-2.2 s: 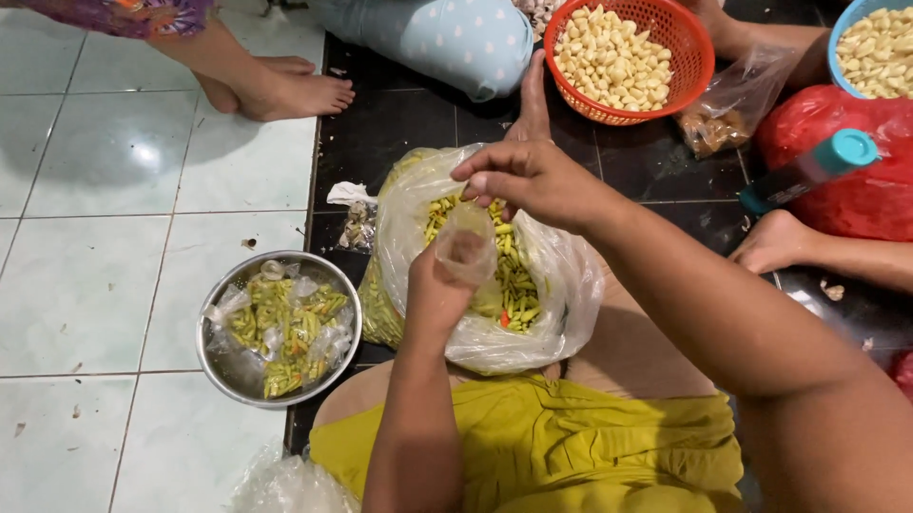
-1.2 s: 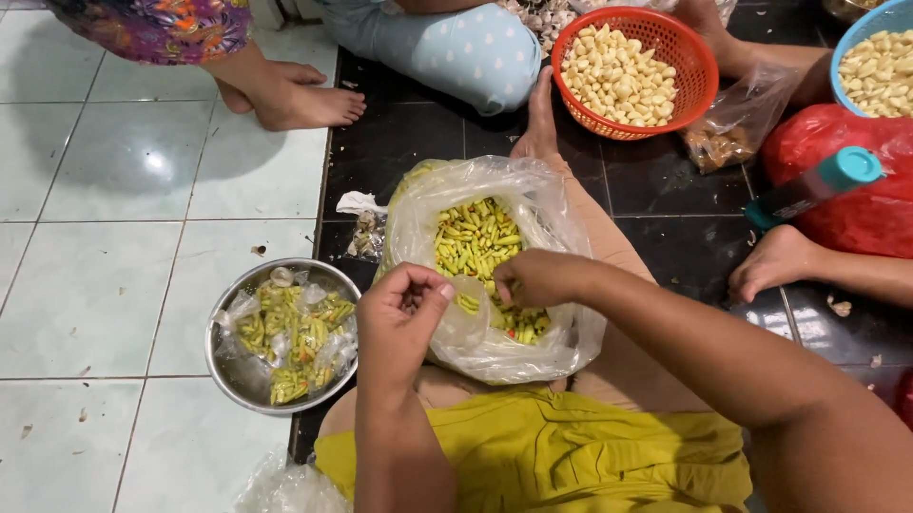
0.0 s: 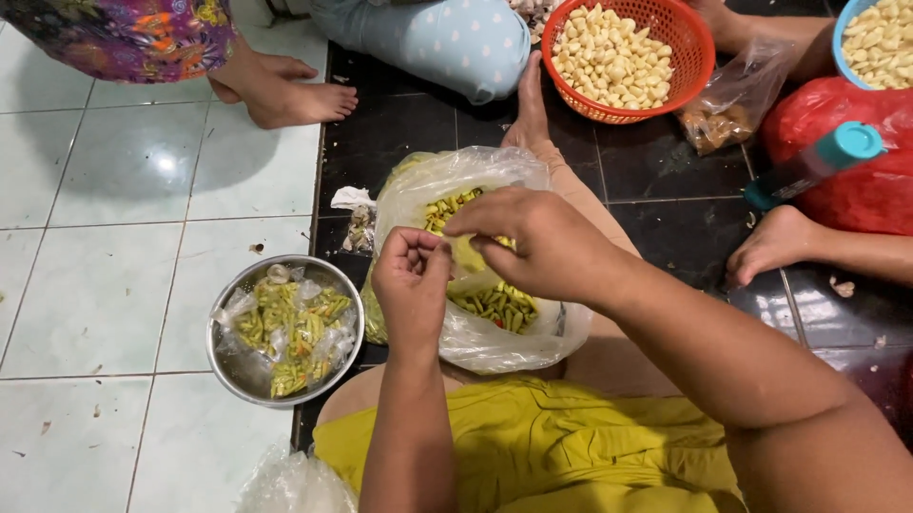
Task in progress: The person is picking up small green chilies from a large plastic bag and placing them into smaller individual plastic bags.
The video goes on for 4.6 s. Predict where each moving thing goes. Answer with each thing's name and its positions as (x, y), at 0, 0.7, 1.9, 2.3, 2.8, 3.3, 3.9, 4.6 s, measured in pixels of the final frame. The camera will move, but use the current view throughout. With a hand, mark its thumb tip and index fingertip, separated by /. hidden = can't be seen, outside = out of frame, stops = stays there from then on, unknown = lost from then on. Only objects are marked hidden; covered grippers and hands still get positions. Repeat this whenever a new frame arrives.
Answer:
small clear plastic bag: (468, 265) (583, 339) (502, 468) (511, 418) (501, 401) (414, 400) hidden hidden
bundle of empty clear plastic bags: (295, 487) (295, 487) (295, 487) (295, 487) (295, 487) (295, 487) outside (354, 494)
left hand: (444, 248)/(440, 246) (568, 402)/(541, 341) (469, 425)/(476, 422) (477, 388)/(482, 373) (506, 396)/(493, 398) (395, 404)/(389, 400) (268, 491)/(239, 477) outside/(279, 512)
right hand: (483, 242)/(450, 233) (553, 330)/(538, 341) (511, 405)/(506, 400) (507, 451)/(537, 388) (517, 406)/(521, 408) (512, 422)/(510, 391) (503, 407)/(534, 423) (464, 476)/(444, 407)

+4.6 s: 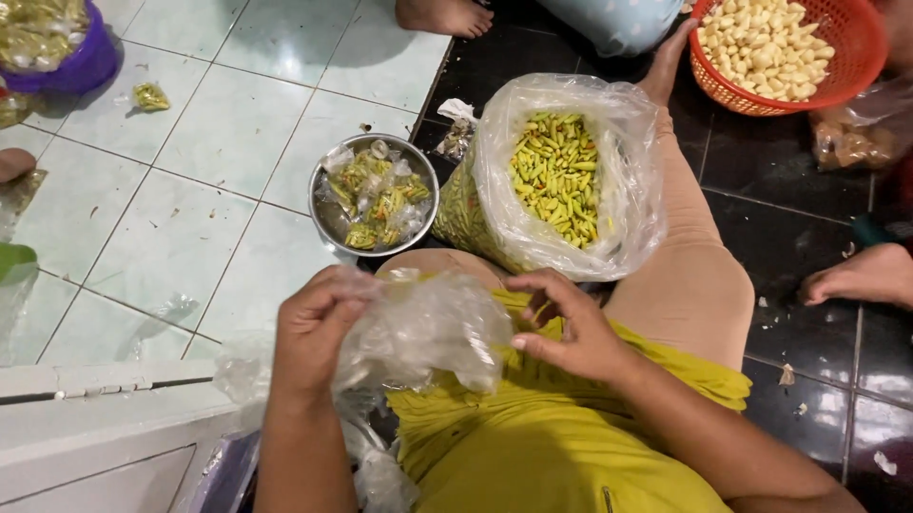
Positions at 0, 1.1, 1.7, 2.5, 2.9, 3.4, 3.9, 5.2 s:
bundle of empty clear plastic bags: (417, 331) (459, 283) (453, 293) (228, 202) (282, 177) (446, 260) (498, 304) (566, 285)
left hand: (365, 299)/(372, 296) (454, 326)/(464, 303) (410, 319)/(383, 301) (147, 218)/(130, 196) (196, 213)/(172, 186) (369, 248)/(350, 234) (433, 288)/(414, 268) (573, 359)/(561, 292)
right hand: (511, 340)/(511, 282) (546, 306)/(547, 297) (505, 338)/(505, 309) (452, 386)/(431, 318) (467, 385)/(433, 330) (521, 263)/(528, 253) (554, 261)/(546, 250) (580, 267)/(559, 269)

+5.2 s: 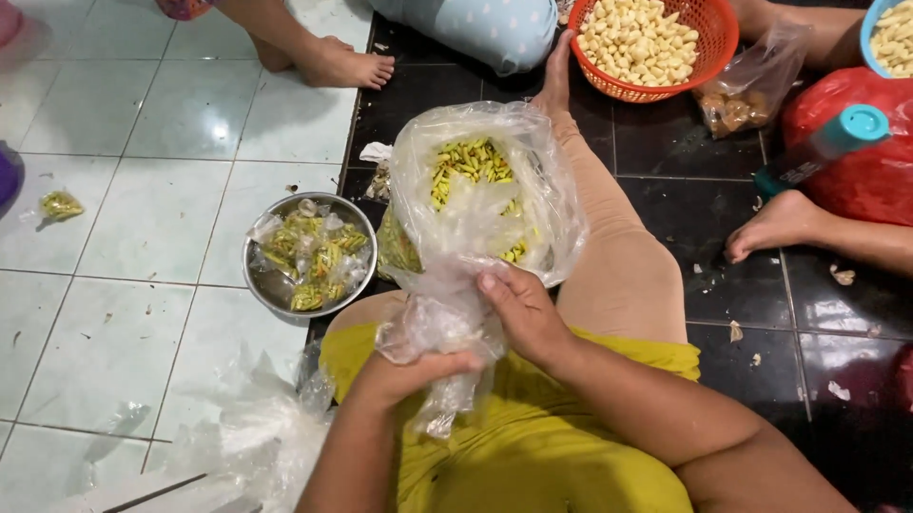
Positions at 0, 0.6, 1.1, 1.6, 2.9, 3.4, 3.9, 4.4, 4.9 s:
bundle of empty clear plastic bags: (449, 306) hidden hidden (291, 398) (288, 426) stops
small clear plastic bag: hidden hidden hidden (595, 158) (480, 274) (489, 281) (494, 286) (495, 307) (484, 299)
right hand: (487, 281)/(470, 287) (507, 360)/(485, 324) (537, 218)/(532, 212) (696, 158)/(698, 159) (615, 217)/(617, 176) (492, 322)/(496, 315) (509, 326)/(507, 338) (538, 324)/(531, 328) (502, 332)/(507, 304)

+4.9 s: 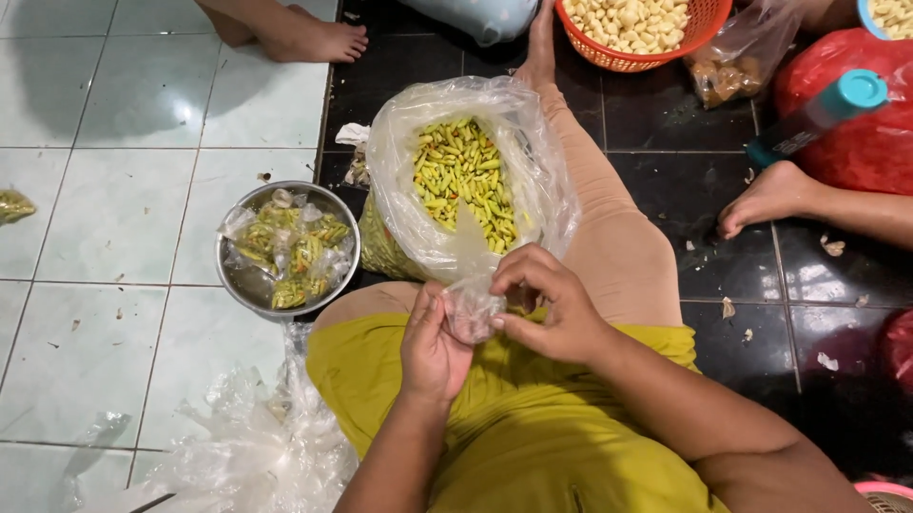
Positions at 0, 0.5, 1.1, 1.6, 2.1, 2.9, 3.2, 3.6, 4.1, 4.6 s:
small clear plastic bag: (472, 285) (484, 277) (470, 281) (478, 298) (481, 281) (470, 277) (483, 260) (466, 113) (420, 141) (442, 146)
left hand: (435, 295)/(442, 305) (463, 302)/(450, 286) (480, 314)/(464, 293) (479, 314)/(465, 299) (453, 312)/(439, 266) (459, 291)/(461, 261) (502, 321)/(489, 198) (481, 145)/(440, 78) (482, 152)/(416, 96) (484, 159)/(444, 128)
right hand: (492, 319)/(497, 289) (486, 316)/(497, 315) (490, 314)/(503, 299) (500, 308)/(506, 305) (491, 305)/(507, 312) (500, 292)/(497, 267) (502, 250)/(501, 232) (511, 85)/(495, 83) (490, 231)/(475, 223) (496, 113)/(483, 102)

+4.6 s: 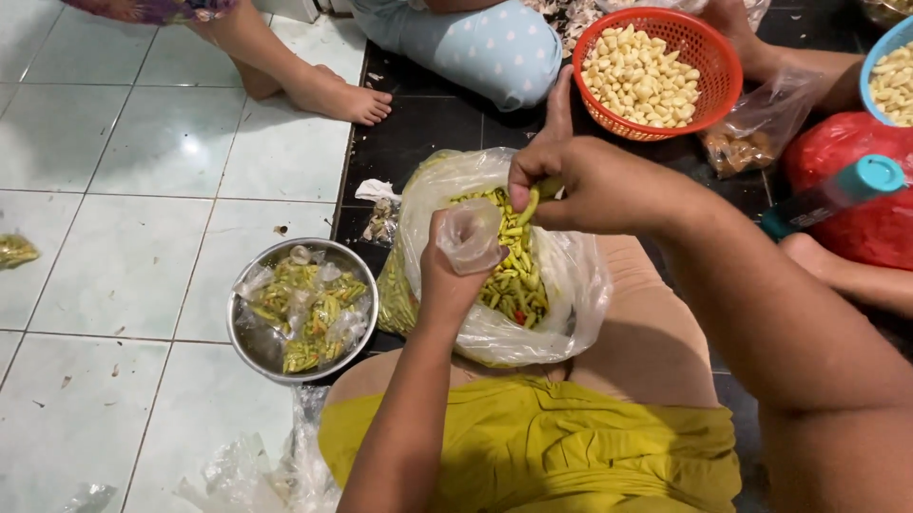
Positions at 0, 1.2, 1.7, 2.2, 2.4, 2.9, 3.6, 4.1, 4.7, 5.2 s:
small clear plastic bag: (469, 237) (433, 236) (445, 234) (470, 244) (474, 246) (471, 239) (468, 246) (447, 236) (405, 237) (465, 245)
handful of green chilies: hidden hidden (511, 230) (481, 218) (480, 227) (486, 206) (462, 232) (443, 225) (399, 225) (460, 234)
left hand: (512, 253)/(472, 218) (480, 242)/(432, 207) (484, 242)/(442, 207) (507, 254)/(470, 216) (510, 256)/(473, 215) (507, 254)/(464, 210) (512, 264)/(465, 220) (485, 255)/(439, 211) (450, 252)/(396, 210) (497, 263)/(455, 220)
right hand: (536, 222)/(522, 208) (488, 326)/(474, 286) (527, 250)/(506, 235) (503, 222)/(482, 215) (501, 225)/(478, 216) (493, 213)/(479, 209) (473, 224)/(448, 224) (513, 194)/(490, 192) (479, 273)/(478, 269) (483, 230)/(490, 216)

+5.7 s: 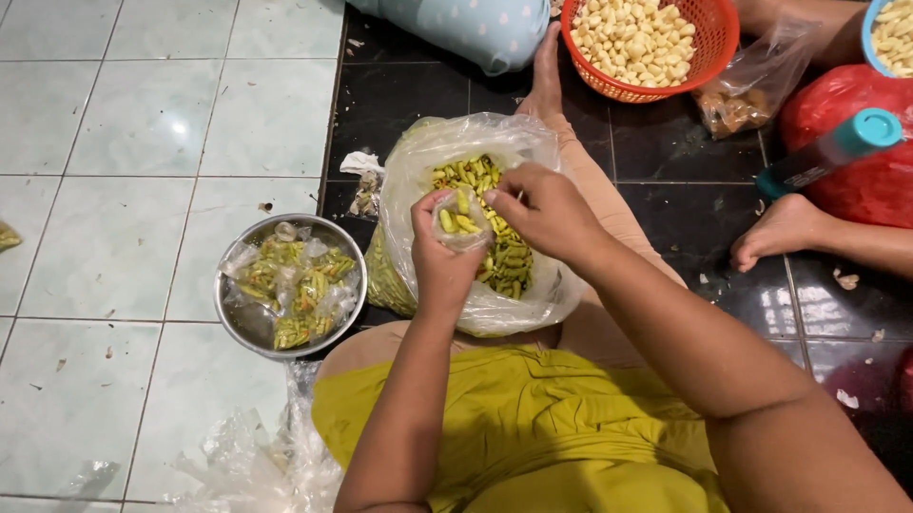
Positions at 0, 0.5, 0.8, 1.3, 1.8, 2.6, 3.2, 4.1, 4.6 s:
small clear plastic bag: (459, 221) (465, 228) (461, 233) (460, 245) (463, 234) (448, 225) (454, 227) (471, 236) (557, 321)
left hand: (492, 233)/(449, 194) (446, 234)/(443, 233) (440, 231)/(436, 240) (447, 248)/(440, 259) (436, 237)/(423, 241) (421, 214)/(416, 217) (422, 201)/(424, 204) (433, 206)/(435, 209) (550, 342)/(512, 284)
right hand: (491, 206)/(495, 214) (489, 206)/(489, 212) (473, 210)/(486, 209) (481, 239)/(490, 241) (499, 277)/(497, 262) (504, 235)/(492, 227) (454, 207)/(446, 195) (507, 256)/(520, 172) (531, 287)/(538, 285)

